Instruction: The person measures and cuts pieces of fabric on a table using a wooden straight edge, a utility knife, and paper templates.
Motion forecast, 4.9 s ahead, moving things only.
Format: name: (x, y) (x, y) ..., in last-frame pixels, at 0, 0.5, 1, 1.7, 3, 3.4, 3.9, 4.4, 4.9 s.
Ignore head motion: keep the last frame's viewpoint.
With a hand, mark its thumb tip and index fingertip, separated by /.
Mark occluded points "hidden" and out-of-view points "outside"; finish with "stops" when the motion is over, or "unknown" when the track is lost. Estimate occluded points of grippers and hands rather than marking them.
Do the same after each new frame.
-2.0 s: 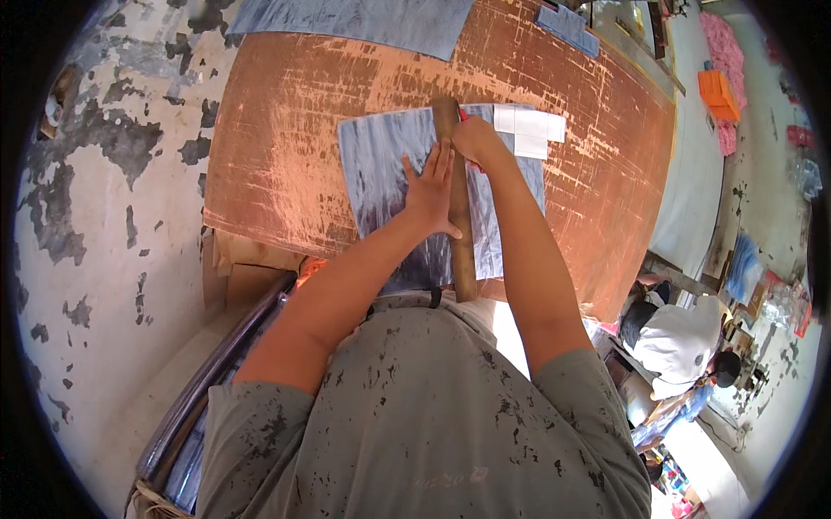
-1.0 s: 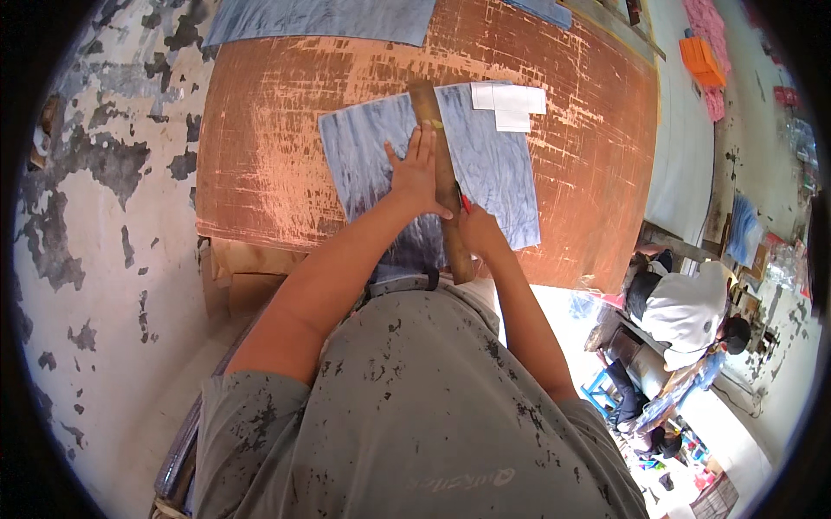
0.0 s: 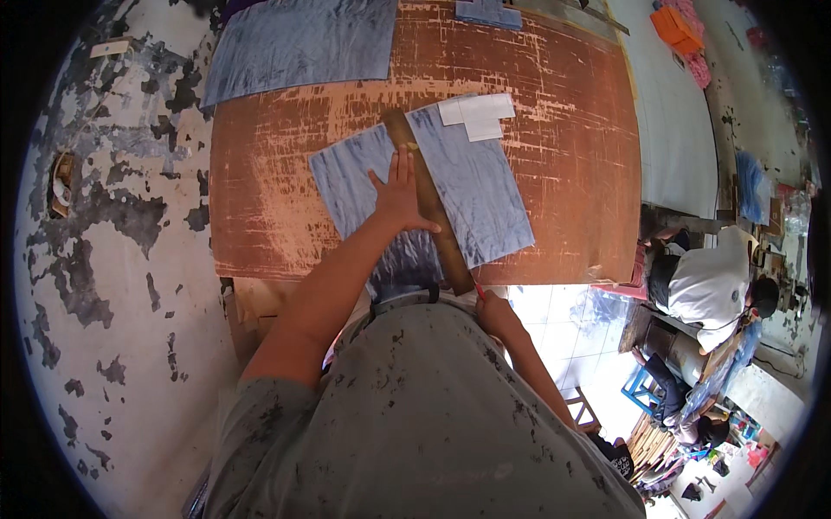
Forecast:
red utility knife: (479, 291) (519, 236) (520, 198) (482, 255) (474, 255) (474, 256) (475, 256) (491, 225) (400, 114)
left hand: (436, 234)/(406, 155) (429, 213)/(404, 158) (422, 189)/(397, 147) (413, 179)/(393, 133) (421, 190)/(392, 130) (418, 189)/(392, 130) (418, 189)/(393, 129) (424, 195)/(391, 128) (427, 196)/(387, 126)
right hand: (480, 297)/(485, 301) (496, 243)/(518, 235) (499, 206)/(520, 196) (463, 265)/(484, 247) (461, 274)/(479, 248) (462, 274)/(477, 246) (464, 272)/(479, 244) (485, 236)/(490, 222) (397, 125)/(409, 123)

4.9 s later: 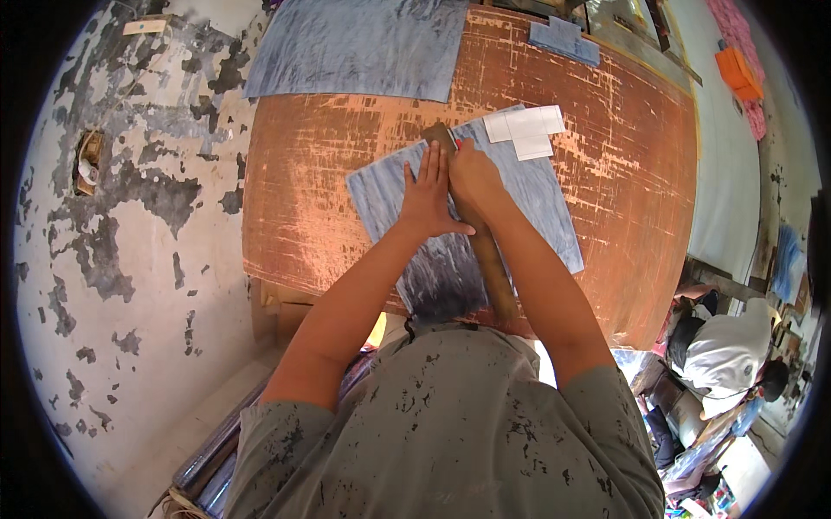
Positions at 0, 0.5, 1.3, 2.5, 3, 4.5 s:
red utility knife: (457, 141) (456, 144) (485, 211) (464, 151) (484, 198) (577, 208)
right hand: (452, 153)/(465, 152) (451, 155)/(466, 152) (481, 222)/(493, 220) (461, 160)/(474, 158) (483, 207)/(490, 202) (556, 223)/(576, 213)

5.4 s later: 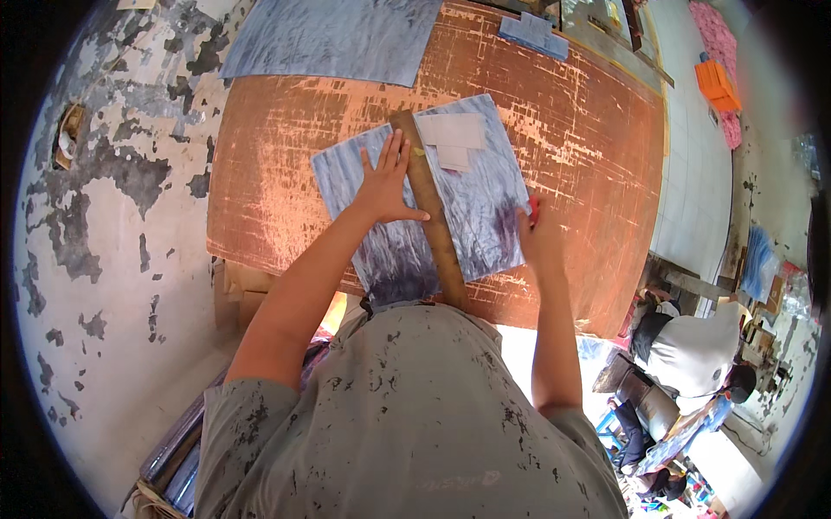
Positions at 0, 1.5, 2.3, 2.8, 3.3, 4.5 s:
red utility knife: (534, 208) (462, 239) (465, 268) (505, 276) (537, 252) (587, 235)
white paper template: (452, 136) (452, 136) (452, 136) (452, 136) (452, 136) (554, 208)
narrow blue-grey fabric piece: (478, 191) (478, 191) (478, 191) (478, 191) (491, 208) (597, 234)
right hand: (517, 211)/(528, 205) (462, 248)/(469, 249) (463, 277)/(469, 279) (493, 282)/(507, 276) (503, 265)/(540, 251) (567, 239)/(590, 226)

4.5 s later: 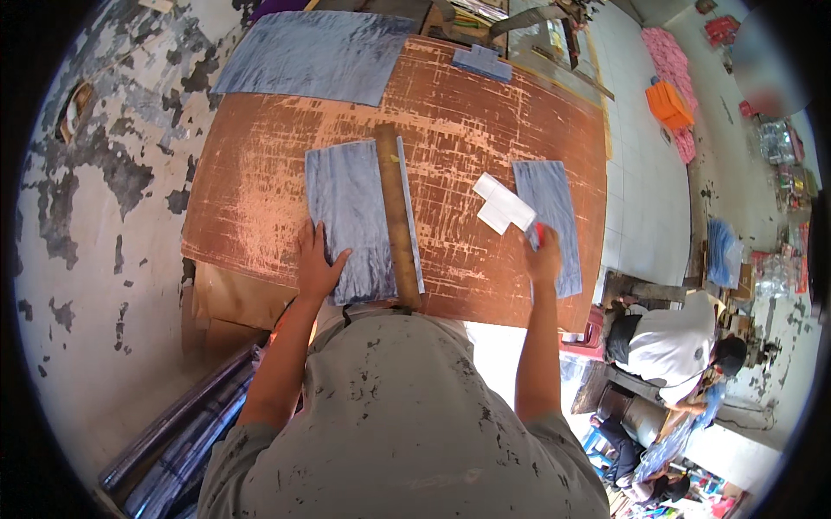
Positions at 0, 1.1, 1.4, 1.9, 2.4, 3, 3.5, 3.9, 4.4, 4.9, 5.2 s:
wooden straight edge: (396, 215) (386, 212) (350, 205) (317, 204) (319, 207) (329, 208) stops
red utility knife: (539, 232) (499, 252) (497, 253) (428, 197) (375, 177) (372, 176) (375, 174) stops
white paper template: (503, 205) (458, 242) (456, 245) (393, 207) (366, 175) (365, 166) stops
left hand: (346, 252)/(317, 224) (396, 216)/(368, 182) (360, 204)/(335, 177) (324, 205)/(302, 191) (325, 210)/(310, 192) (335, 223)/(328, 189) (334, 218)/(330, 167) (339, 224)/(332, 166) stops
right hand: (520, 239)/(540, 224) (478, 257)/(487, 254) (478, 260)/(488, 256) (417, 208)/(425, 190) (370, 187)/(384, 165) (370, 182)/(378, 158) (371, 182)/(383, 157) (374, 180)/(390, 155) stops

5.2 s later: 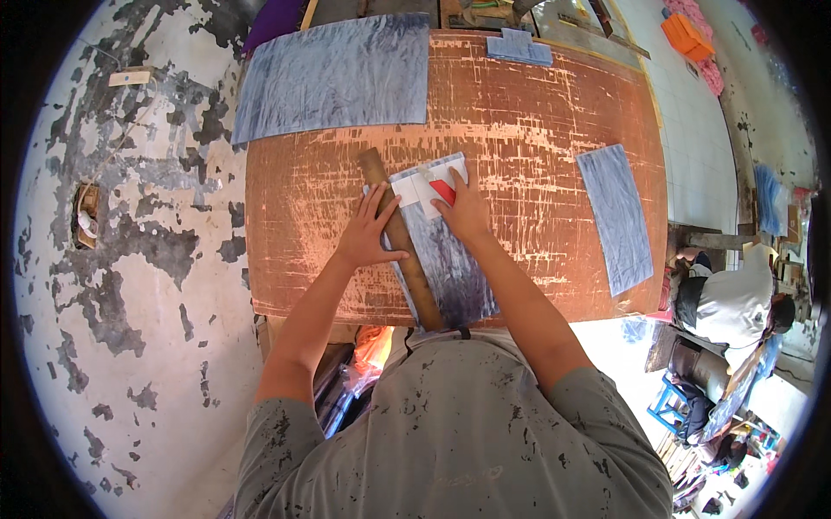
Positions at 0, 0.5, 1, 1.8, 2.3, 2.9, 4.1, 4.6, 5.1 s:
red utility knife: (441, 189) (440, 190) (445, 189) (441, 185) (441, 186) (475, 263) (484, 275) (475, 264) (446, 196)
white paper template: (426, 186) (424, 186) (427, 184) (426, 184) (424, 184) (461, 260) (465, 274) (458, 264) (429, 192)
right hand: (434, 203)/(453, 170) (434, 203)/(454, 171) (436, 201)/(456, 169) (435, 200)/(455, 167) (435, 200)/(455, 168) (469, 275)/(486, 242) (471, 289)/(489, 259) (467, 275)/(486, 246) (438, 212)/(459, 178)

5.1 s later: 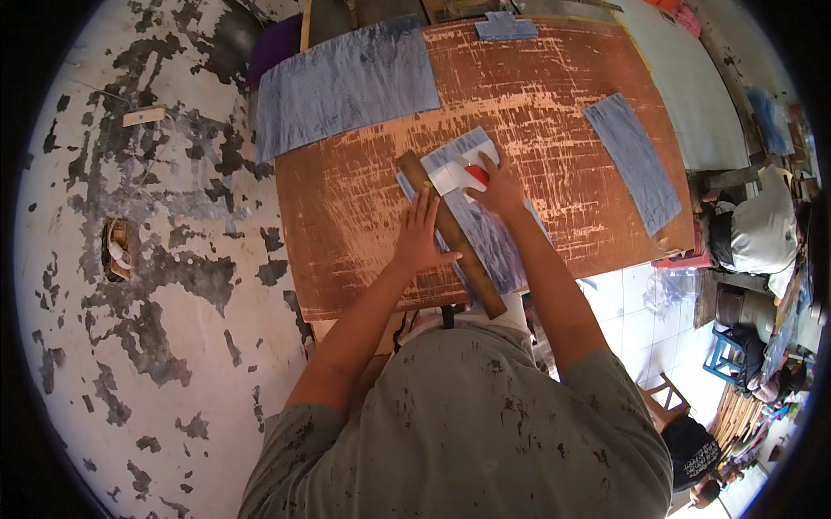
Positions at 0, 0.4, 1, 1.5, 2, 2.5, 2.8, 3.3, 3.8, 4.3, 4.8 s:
wooden straight edge: (451, 234) (450, 228) (442, 208) stops
red utility knife: (475, 173) (470, 167) (459, 144) (456, 142) (458, 141) (457, 143) (458, 143) (454, 144) (453, 142) stops
white paper template: (458, 173) (454, 166) (443, 148) (441, 143) (440, 145) stops
left hand: (459, 255)/(436, 197) (459, 249)/(433, 193) (450, 226)/(419, 170) stops
right hand: (471, 190)/(483, 154) (464, 187)/(478, 148) (452, 166)/(463, 128) (451, 161)/(462, 122) (454, 152)/(467, 122) (454, 152)/(467, 123) (452, 154)/(468, 124) (447, 155)/(466, 125) stops

